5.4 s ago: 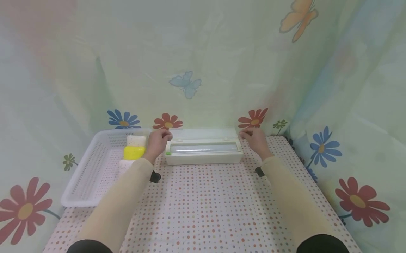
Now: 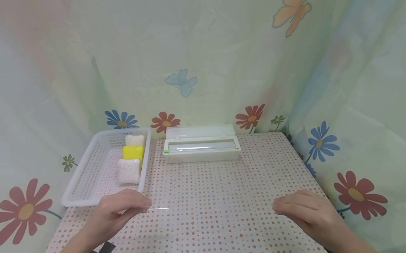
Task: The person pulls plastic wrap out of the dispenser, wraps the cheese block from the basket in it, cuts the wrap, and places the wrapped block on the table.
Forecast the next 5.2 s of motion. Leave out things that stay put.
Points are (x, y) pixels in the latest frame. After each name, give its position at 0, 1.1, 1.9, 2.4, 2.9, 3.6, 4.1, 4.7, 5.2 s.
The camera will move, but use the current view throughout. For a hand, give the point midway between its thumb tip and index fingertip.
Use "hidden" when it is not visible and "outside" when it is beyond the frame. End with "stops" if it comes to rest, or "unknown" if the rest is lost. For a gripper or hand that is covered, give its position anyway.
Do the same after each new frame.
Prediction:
clear plastic wrap sheet: (206, 179) (207, 198) stops
left hand: (155, 210) (165, 246) outside outside outside outside (174, 251) (145, 153) (140, 142)
right hand: (285, 214) outside outside outside outside (253, 250) stops

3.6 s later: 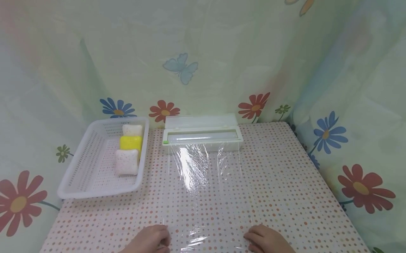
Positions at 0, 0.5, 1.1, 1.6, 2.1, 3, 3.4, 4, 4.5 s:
white cheese block: (127, 162) (127, 162) (127, 162) (127, 162) (127, 162) (127, 163) (118, 161) (111, 136) (152, 141)
left hand: (177, 251) (174, 244) (143, 146) (138, 133) (139, 143) (136, 153) (128, 152) (122, 128) (165, 134)

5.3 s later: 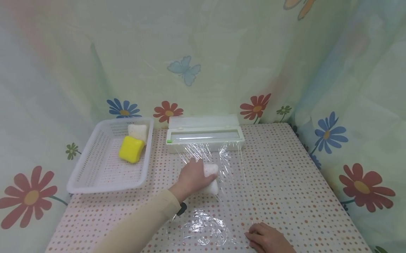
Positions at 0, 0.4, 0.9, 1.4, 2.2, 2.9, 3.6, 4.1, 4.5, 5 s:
clear plastic wrap sheet: (208, 192) (208, 192) (208, 192) (208, 192) (208, 190) (208, 189) (208, 184) (209, 179) stops
left hand: (218, 171) (220, 176) (220, 180) (217, 173) (182, 232) (179, 227) (181, 202) (183, 181) (185, 172) (186, 169)
right hand: (256, 242) (255, 242) (255, 242) (255, 242) (256, 242) (256, 242) (260, 210) (257, 188) (254, 176) (252, 172)

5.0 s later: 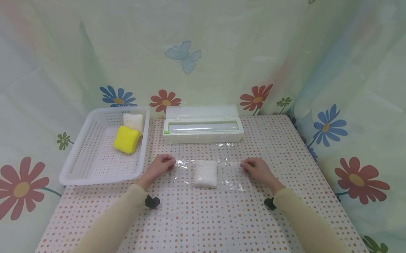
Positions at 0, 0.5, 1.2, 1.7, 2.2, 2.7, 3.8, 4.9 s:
clear plastic wrap sheet: (206, 169) (207, 168) (207, 166) (207, 166) (207, 166) (207, 166) (206, 164) (206, 148)
white cheese block: (205, 174) (205, 174) (205, 174) (205, 174) (205, 174) (205, 174) (206, 172) (206, 147)
left hand: (184, 161) (187, 162) (187, 162) (190, 165) (189, 167) (186, 167) (206, 178) (205, 143)
right hand: (250, 165) (249, 164) (248, 165) (246, 165) (249, 167) (251, 164) (223, 181) (223, 143)

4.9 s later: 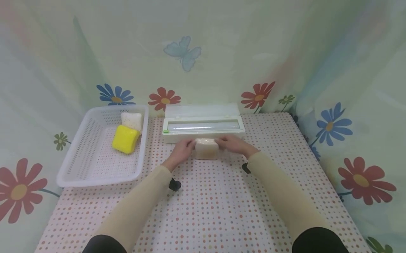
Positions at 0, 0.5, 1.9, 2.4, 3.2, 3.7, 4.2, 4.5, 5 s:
left hand: (205, 143) (205, 140) (201, 138) (206, 144) (206, 144) (206, 144) (205, 146) (192, 138) (178, 127)

